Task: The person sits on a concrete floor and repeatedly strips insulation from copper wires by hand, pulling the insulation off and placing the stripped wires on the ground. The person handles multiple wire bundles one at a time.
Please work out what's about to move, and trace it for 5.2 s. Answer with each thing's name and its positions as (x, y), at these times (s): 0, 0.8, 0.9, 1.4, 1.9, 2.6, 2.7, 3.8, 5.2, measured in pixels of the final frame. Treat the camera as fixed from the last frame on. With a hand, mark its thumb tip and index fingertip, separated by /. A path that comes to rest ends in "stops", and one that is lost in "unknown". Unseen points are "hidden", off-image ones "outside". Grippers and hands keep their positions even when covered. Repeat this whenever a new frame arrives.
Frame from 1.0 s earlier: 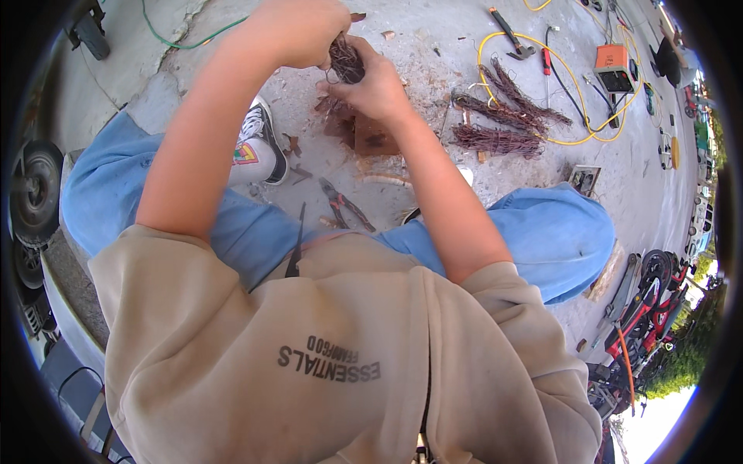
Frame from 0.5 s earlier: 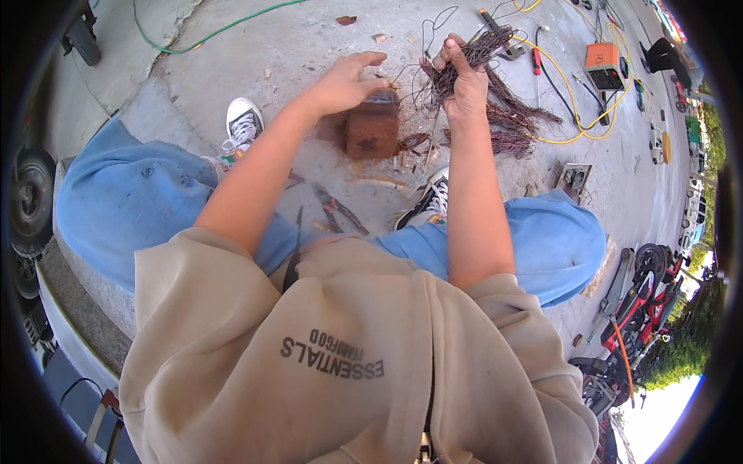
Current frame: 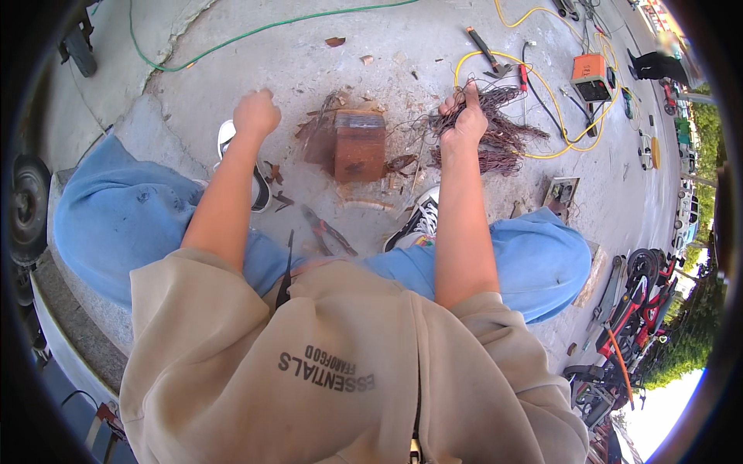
tangled copper wire bundle: (476, 111) (451, 111) (453, 112) (451, 118) (445, 119) (432, 131) (428, 134) (394, 156) (436, 142)
left hand: (288, 109)/(274, 103) (442, 155)/(447, 145) (447, 166)/(447, 160) (450, 162)/(439, 132) (445, 152)/(433, 138) (325, 121)/(325, 121) (323, 128)/(324, 127) (333, 145)/(338, 142) (332, 141)/(343, 140)
right hand: (470, 79)/(464, 95) (435, 139)/(436, 106) (421, 133)/(427, 97) (435, 88)/(441, 111) (430, 90)/(432, 111) (432, 119)/(435, 120) (430, 121)/(433, 122) (391, 141)/(389, 143) (448, 126)/(461, 136)

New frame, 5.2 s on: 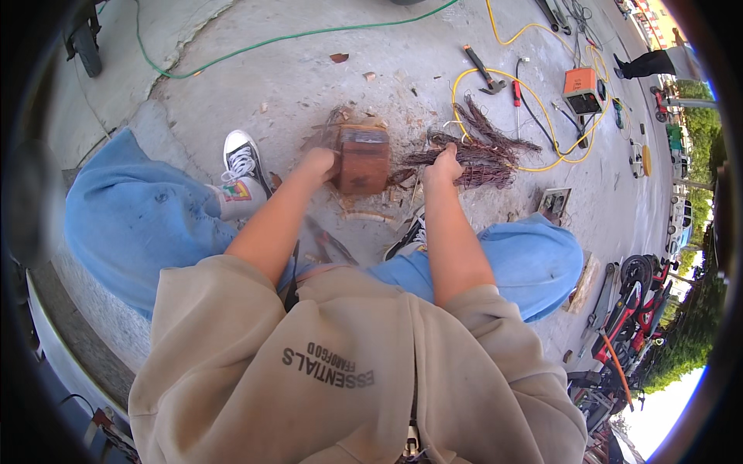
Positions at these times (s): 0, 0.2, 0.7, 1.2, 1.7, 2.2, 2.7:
tangled copper wire bundle: (434, 158) (410, 158) (401, 159) (395, 157) (392, 162) (357, 131) (420, 126)
left hand: (335, 155)/(346, 153) (340, 161)/(348, 151) (347, 160)/(353, 156) (345, 164)/(352, 157) (333, 157)/(335, 156) (367, 111)/(356, 105) (385, 134)/(391, 134)
right hand: (447, 142)/(459, 152) (414, 142)/(422, 147) (390, 147)/(386, 155) (387, 147)/(382, 154) (379, 141)/(372, 148) (329, 144)/(341, 110) (397, 129)/(407, 121)

